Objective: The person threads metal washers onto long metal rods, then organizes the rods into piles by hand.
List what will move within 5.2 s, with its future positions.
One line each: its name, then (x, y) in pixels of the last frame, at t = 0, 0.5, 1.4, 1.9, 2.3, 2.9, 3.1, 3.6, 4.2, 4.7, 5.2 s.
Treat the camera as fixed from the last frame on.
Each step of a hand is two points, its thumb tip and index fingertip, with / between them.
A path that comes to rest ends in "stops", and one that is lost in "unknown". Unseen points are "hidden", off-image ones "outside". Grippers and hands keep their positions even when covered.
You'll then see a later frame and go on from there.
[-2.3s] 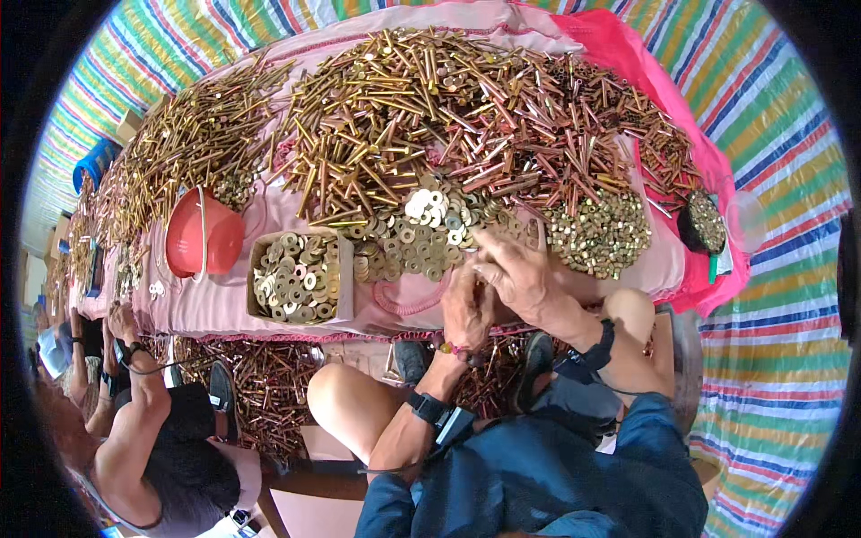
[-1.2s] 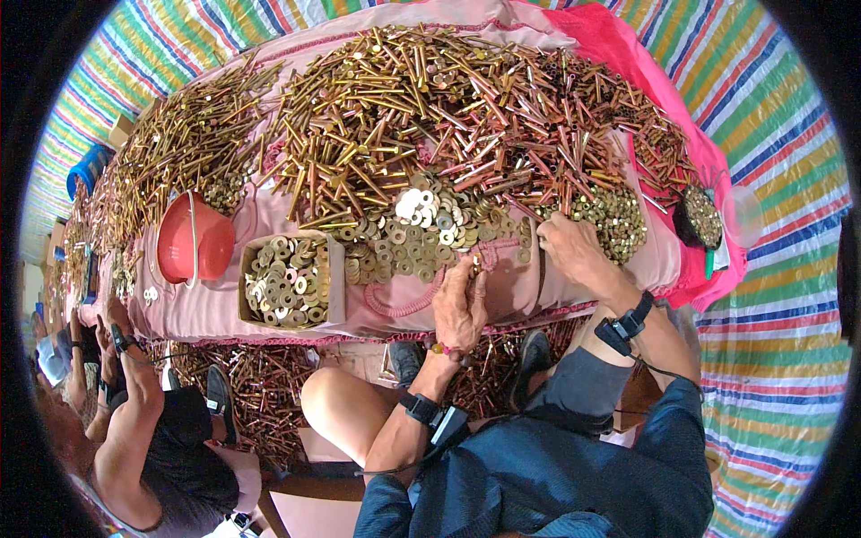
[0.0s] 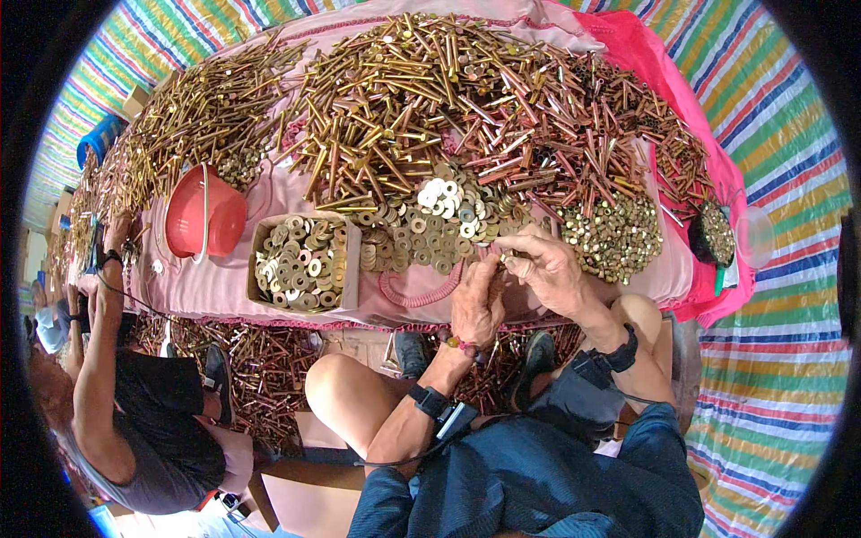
brass threaded rod: (499, 266) (498, 268) (500, 270) (501, 269) (510, 270) (498, 301) hidden hidden hidden hidden hidden
brass threaded rod: hidden hidden hidden hidden hidden hidden (407, 187) (414, 189) (481, 278) stops
left hand: (498, 279)/(497, 255) (493, 287)/(498, 256) (485, 296)/(495, 264) (490, 294)/(498, 264) (489, 295)/(498, 265) (511, 303)/(505, 295) (496, 295)/(494, 287) (478, 277)/(471, 261) (488, 282)/(484, 264) (486, 273)/(485, 267) (492, 274)/(486, 266)
right hand: (509, 263)/(502, 243) (508, 266)/(506, 247) (499, 266)/(504, 258) (495, 281)/(507, 257) (495, 285)/(512, 265) (454, 210)/(464, 209) (419, 195)/(429, 190) (429, 191)/(442, 194) (521, 231)/(524, 231) (544, 232)/(547, 225) (524, 239)/(531, 226)

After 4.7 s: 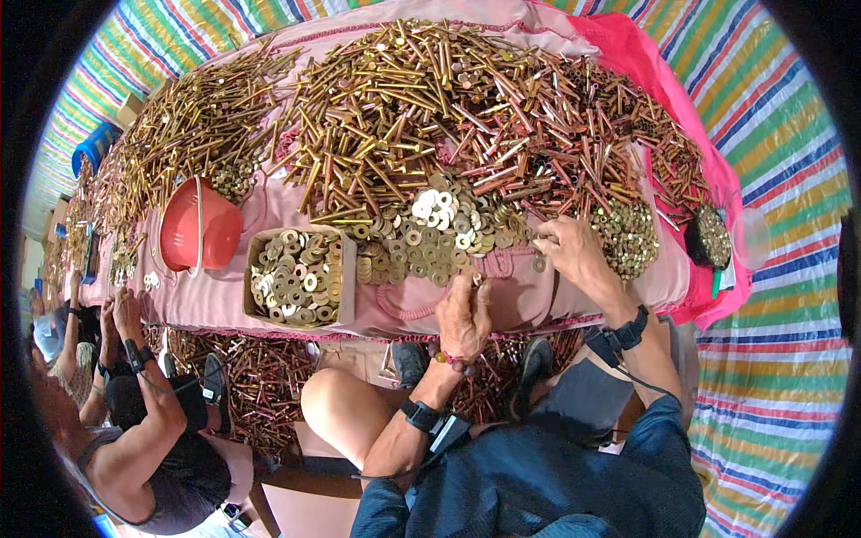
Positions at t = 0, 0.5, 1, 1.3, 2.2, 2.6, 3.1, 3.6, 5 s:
copper-colored metal sleeve: hidden hidden hidden (525, 254) (511, 236) (482, 284) (478, 287) (482, 287) hidden
flat metal washer: (541, 243) (524, 245) (490, 273) hidden hidden hidden hidden hidden hidden
small hex nut: hidden hidden hidden hidden hidden hidden hidden (548, 221) (488, 262)
left hand: (482, 284)/(481, 278) (488, 285)/(482, 277) (493, 285)/(492, 273) (492, 284)/(490, 272) (496, 280)/(487, 256) (490, 288)/(483, 259) (489, 286)/(479, 264) (492, 283)/(484, 263) (489, 289)/(486, 262)
right hand: (540, 241)/(543, 234) (520, 249)/(526, 236) (497, 265)/(499, 273) (511, 252)/(514, 259) (513, 242)/(520, 196) (492, 281)/(482, 260) (562, 231)/(568, 227) (551, 229)/(557, 224) (498, 276)/(486, 257)

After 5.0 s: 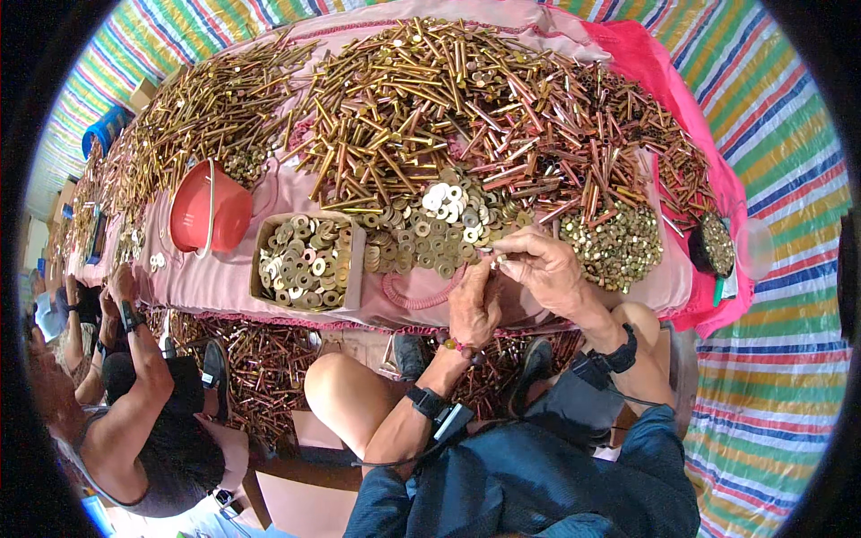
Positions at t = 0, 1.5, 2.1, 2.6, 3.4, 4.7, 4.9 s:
brass threaded rod: (491, 268) (490, 269) (495, 270) (497, 273) (492, 276) (502, 286) (513, 307)
small hex nut: (494, 256) (497, 260) (502, 266) (504, 267) hidden (507, 278) (530, 302)
left hand: (494, 283)/(492, 257) (485, 295)/(493, 261) (487, 294)/(494, 268) (489, 295)/(494, 275) (489, 292)/(493, 276) (515, 298)/(496, 285) (526, 316)/(512, 302)
right hand: (504, 270)/(492, 250) (488, 274)/(502, 257) (493, 275)/(506, 263) (496, 280)/(500, 265) (484, 287)/(498, 267) (497, 256)/(512, 250) (483, 218)/(489, 196)

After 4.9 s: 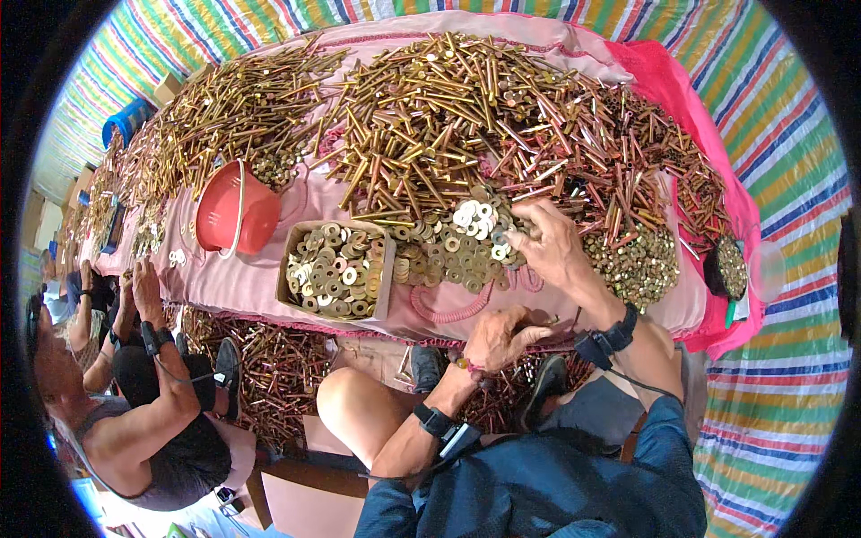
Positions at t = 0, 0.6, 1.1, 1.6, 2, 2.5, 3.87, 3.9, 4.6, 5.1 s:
brass threaded rod: hidden hidden (444, 198) (462, 194) (500, 287) (513, 293) (517, 290) stops
copper-colored metal sleeve: hidden hidden hidden hidden (566, 223) (566, 223) (566, 223) (566, 223) (564, 220) (575, 245)
left hand: (548, 334)/(535, 319) (528, 310)/(519, 304) (509, 304)/(503, 296) (503, 298)/(497, 280) (505, 301)/(513, 274) (524, 294)/(519, 290) (522, 293)/(517, 295) (522, 293)/(518, 295) (523, 294)/(519, 280) (528, 295)/(520, 276)
right hand: (511, 236)/(518, 215) (519, 255)/(510, 231) (454, 209)/(457, 200) (477, 209)/(481, 204) (523, 288)/(524, 295) (576, 231)/(579, 221) (552, 271)/(551, 283) (545, 273)/(544, 287) (578, 233)/(585, 227) (599, 230)/(595, 229)

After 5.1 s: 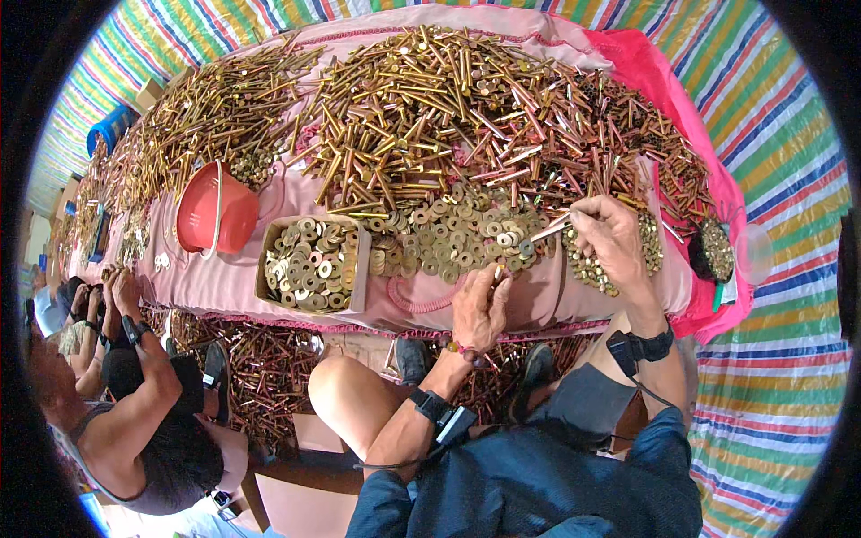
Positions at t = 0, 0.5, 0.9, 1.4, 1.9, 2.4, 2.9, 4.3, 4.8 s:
copper-colored metal sleeve: (550, 230) (519, 249) (498, 269) (495, 285) (492, 287) hidden hidden hidden hidden
small hex nut: hidden hidden hidden hidden hidden (548, 248) (501, 264) (500, 269) (505, 269)
left hand: (506, 283)/(498, 265) (507, 285)/(501, 266) (503, 295)/(489, 255) (494, 305)/(492, 256) (501, 280)/(498, 267) (501, 281)/(498, 267) (501, 283)/(497, 266) (498, 287)/(497, 278) (491, 303)/(500, 279)
right hand: (575, 214)/(572, 214) (511, 259)/(513, 240) (492, 278)/(500, 266) (500, 289)/(501, 278) (563, 255)/(566, 251) (548, 252)/(548, 247) (512, 266)/(502, 254) (509, 275)/(508, 270) (505, 276)/(508, 265)

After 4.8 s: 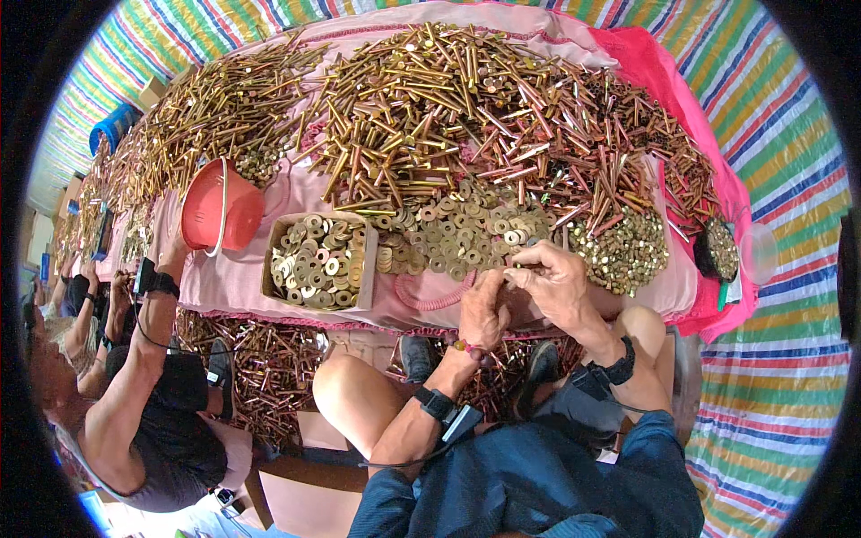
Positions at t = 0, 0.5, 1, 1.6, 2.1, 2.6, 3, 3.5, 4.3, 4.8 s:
brass threaded rod: (509, 274) (507, 276) (510, 277) (507, 278) (518, 306) hidden hidden hidden hidden hidden
brass threaded rod: hidden hidden hidden hidden (441, 188) (442, 194) (475, 267) (499, 273) stops
copper-colored metal sleeve: hidden hidden hidden hidden hidden hidden hidden (522, 194) (527, 249) (555, 254)
small hex nut: (513, 266) (514, 269) (515, 271) (523, 283) (528, 291) hidden hidden hidden hidden hidden
left hand: (497, 300)/(506, 276) (498, 297)/(506, 275) (501, 295)/(507, 275) (505, 290)/(508, 276) (525, 317)/(515, 306) (514, 310)/(510, 301) (484, 285)/(489, 258) (507, 277)/(500, 273) stops
right hand: (512, 273)/(515, 262) (509, 275)/(518, 263) (505, 280)/(518, 264) (505, 285)/(528, 269) (460, 193)/(460, 187) (458, 206)/(466, 206) (504, 277)/(506, 281) (526, 197)/(533, 202) (532, 266)/(529, 249) (549, 260)/(558, 253)

